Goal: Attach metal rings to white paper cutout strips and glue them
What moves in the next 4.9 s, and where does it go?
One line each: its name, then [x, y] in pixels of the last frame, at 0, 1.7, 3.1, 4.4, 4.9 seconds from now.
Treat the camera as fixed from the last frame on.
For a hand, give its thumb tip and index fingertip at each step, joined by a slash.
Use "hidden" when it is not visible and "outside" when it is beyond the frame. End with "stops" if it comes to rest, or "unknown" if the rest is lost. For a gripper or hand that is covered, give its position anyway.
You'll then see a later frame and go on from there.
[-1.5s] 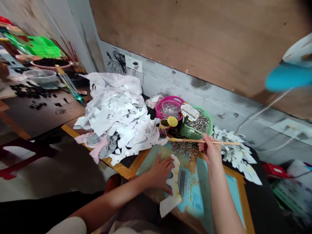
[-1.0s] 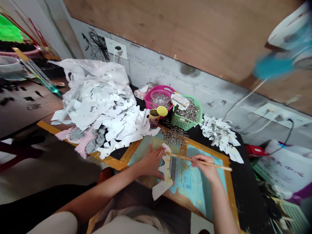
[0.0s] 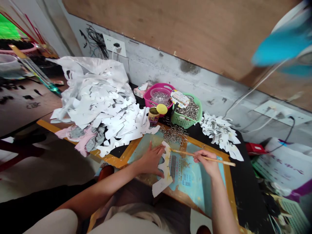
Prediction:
long wooden glue brush: [202, 157] [214, 207] [201, 173] [205, 184] [205, 212]
right hand: [195, 154]/[195, 156] [205, 193]/[200, 202] [198, 168]/[197, 172] [205, 180]/[204, 184] [201, 204]/[197, 191]

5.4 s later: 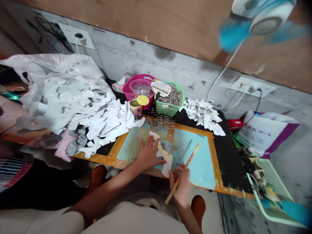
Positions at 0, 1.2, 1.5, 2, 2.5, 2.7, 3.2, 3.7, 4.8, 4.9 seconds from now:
long wooden glue brush: [182, 174] [200, 178] [202, 178] [203, 184] [190, 167] [202, 162] [226, 170] [223, 172] stops
white scalloped paper strip: [163, 153] [164, 153] [163, 151] [164, 152] [168, 150] [175, 151] [198, 155] [198, 154] [205, 156] [205, 156]
small metal ring: hidden hidden hidden hidden hidden hidden hidden [183, 139] [208, 151] [209, 151]
left hand: [165, 161]/[158, 139] [166, 161]/[158, 139] [165, 161]/[158, 139] [166, 161]/[159, 139] [164, 152]/[158, 137] [156, 144]/[155, 134] [150, 133]/[151, 132] [181, 137]/[179, 137] [207, 152]/[207, 149] [207, 152]/[206, 149]
right hand: [173, 172]/[176, 169] [200, 172]/[190, 170] [207, 173]/[194, 173] [200, 183]/[194, 180] [183, 166]/[185, 163] [194, 163]/[196, 161] [218, 169]/[218, 167] [218, 172]/[217, 167] [216, 169]/[215, 166] [216, 169]/[216, 166]

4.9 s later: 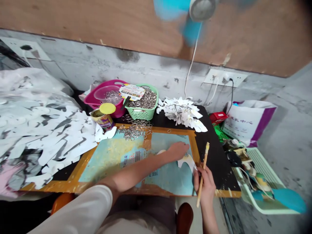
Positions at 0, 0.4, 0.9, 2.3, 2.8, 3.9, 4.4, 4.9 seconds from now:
white scalloped paper strip: [185, 159] [184, 159] [177, 157] [177, 158] [177, 158] [181, 159] stops
small metal ring: hidden hidden hidden hidden [153, 135] [174, 152] stops
left hand: [188, 154]/[188, 150] [187, 148]/[185, 146] [172, 136]/[172, 136] [144, 137]/[146, 139] [148, 138]/[153, 135] [173, 153]/[173, 153] [172, 152]/[176, 153] [173, 150]/[177, 152]

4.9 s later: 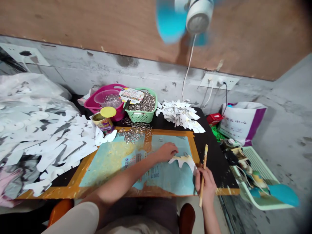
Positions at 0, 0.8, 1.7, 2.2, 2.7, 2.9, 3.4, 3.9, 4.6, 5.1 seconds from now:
long wooden glue brush: [203, 175] [189, 180] [178, 164] [176, 172] [181, 167] [182, 158] [177, 156] [178, 158] [213, 177] [209, 178]
white scalloped paper strip: [181, 159] [180, 160] [172, 158] [175, 160] [174, 161] [172, 160] [171, 160] [172, 160] [179, 161] [179, 160]
left hand: [173, 152]/[177, 154] [174, 153]/[175, 155] [158, 154]/[164, 155] [159, 162]/[161, 162] [162, 167]/[160, 163] [161, 165]/[160, 163] [171, 176]/[171, 170] [172, 177]/[172, 169] [127, 130]/[125, 128] [147, 130]/[148, 131]
right hand: [198, 173]/[197, 170] [186, 170]/[183, 165] [175, 159]/[173, 158] [172, 169]/[171, 167] [177, 167]/[175, 160] [179, 161]/[176, 154] [178, 163]/[169, 154] [178, 162]/[170, 155] [204, 175]/[205, 169] [203, 176]/[203, 170]

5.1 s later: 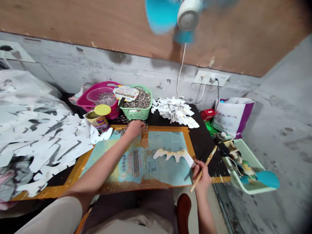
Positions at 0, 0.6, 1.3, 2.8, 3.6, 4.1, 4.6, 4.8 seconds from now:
long wooden glue brush: [204, 168] [204, 169] [204, 169] [210, 171] [217, 171] [228, 176] [169, 126] [112, 105]
white scalloped paper strip: [175, 154] [177, 153] [178, 154] [177, 154] [177, 154] [176, 155] [139, 164] [139, 164]
left hand: [143, 126]/[145, 128] [154, 128]/[153, 129] [170, 138]/[170, 138] [174, 167]/[177, 161] [176, 170]/[178, 162] [181, 172]/[183, 160] [133, 159]/[137, 152] [64, 152]/[69, 142]
right hand: [198, 167]/[198, 162] [197, 167]/[198, 162] [199, 167]/[198, 162] [203, 166]/[203, 167] [212, 163]/[212, 169] [226, 168]/[225, 164] [154, 127]/[161, 127] [97, 107]/[104, 109]

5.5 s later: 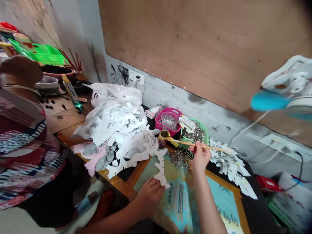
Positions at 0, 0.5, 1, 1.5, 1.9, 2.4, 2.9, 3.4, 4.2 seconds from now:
long wooden glue brush: [200, 146] [210, 177] [196, 188] [187, 206] [192, 216] [191, 226] [202, 190] [196, 179] [196, 188]
white scalloped paper strip: [160, 167] [163, 173] [164, 180] stops
left hand: [162, 192]/[166, 190] [166, 207]/[166, 195] [164, 196]/[164, 177] [165, 198]/[163, 177] [164, 203]/[163, 177] [164, 205]/[163, 177] [164, 206]/[163, 177] stops
right hand: [198, 142]/[197, 145] [219, 177]/[215, 176] [188, 182]/[186, 179] [180, 193]/[175, 191] [181, 201]/[179, 195] [183, 213]/[175, 207] [190, 182]/[187, 183] [192, 179]/[188, 180] [196, 186]/[192, 188]

